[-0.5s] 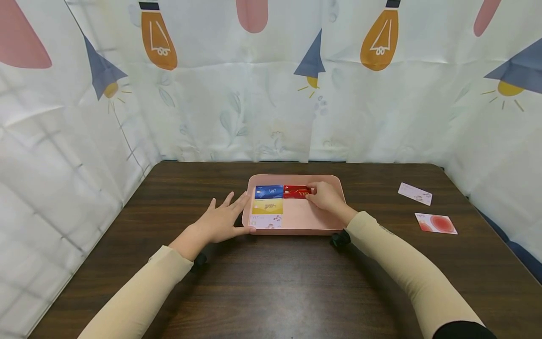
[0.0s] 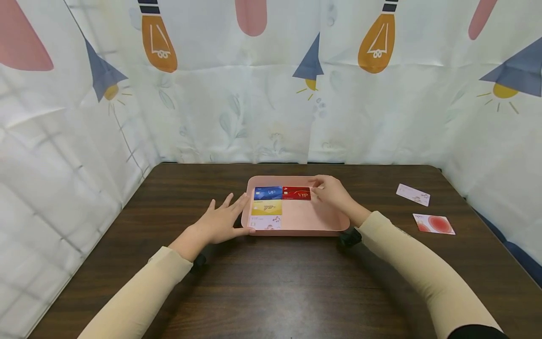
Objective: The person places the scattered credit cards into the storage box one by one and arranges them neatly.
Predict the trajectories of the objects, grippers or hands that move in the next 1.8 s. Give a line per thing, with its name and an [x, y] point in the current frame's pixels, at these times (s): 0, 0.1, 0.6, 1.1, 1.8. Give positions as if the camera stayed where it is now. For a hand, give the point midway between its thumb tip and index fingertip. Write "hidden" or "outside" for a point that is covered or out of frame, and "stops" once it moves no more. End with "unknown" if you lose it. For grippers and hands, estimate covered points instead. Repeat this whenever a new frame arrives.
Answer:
right hand: [303, 185] [305, 185] [329, 178] [362, 175] [403, 180]

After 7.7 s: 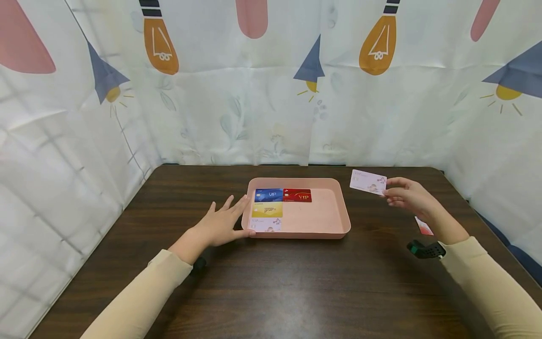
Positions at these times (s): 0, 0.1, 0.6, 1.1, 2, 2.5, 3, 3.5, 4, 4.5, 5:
pale pink patterned card: [368, 183] [364, 183] [339, 186] [320, 192] [298, 202] [298, 205] [298, 207] stops
right hand: [378, 189] [374, 189] [348, 191] [328, 190] [303, 200] [302, 202] [302, 204] [301, 207] stops

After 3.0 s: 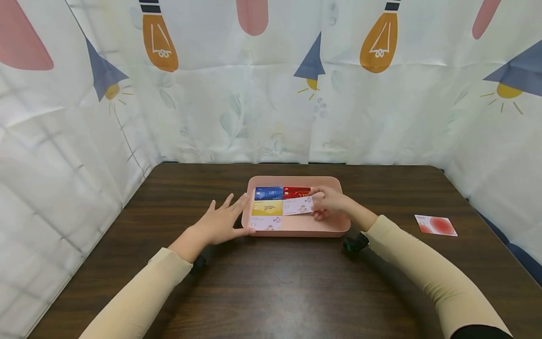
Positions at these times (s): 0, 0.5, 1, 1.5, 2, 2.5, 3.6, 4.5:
right hand: [302, 202] [301, 206] [301, 209] [301, 209] [301, 209] [301, 209] [335, 190] [412, 202]

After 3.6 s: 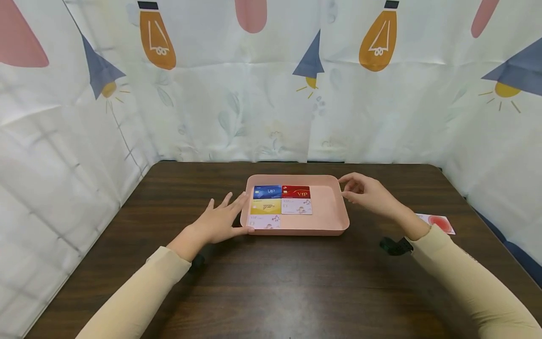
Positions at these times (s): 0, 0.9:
right hand: [334, 189] [411, 200]

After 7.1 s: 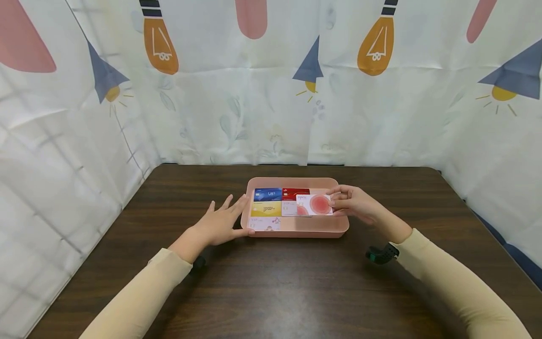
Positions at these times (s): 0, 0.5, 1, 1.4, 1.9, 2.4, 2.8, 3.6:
white card with red circle: [314, 205] [303, 212] [299, 216] [299, 220] [298, 222] [298, 223] [297, 224] hidden
right hand: [321, 201] [309, 208] [303, 211] [301, 215] [300, 220] [299, 225] [300, 227] unknown

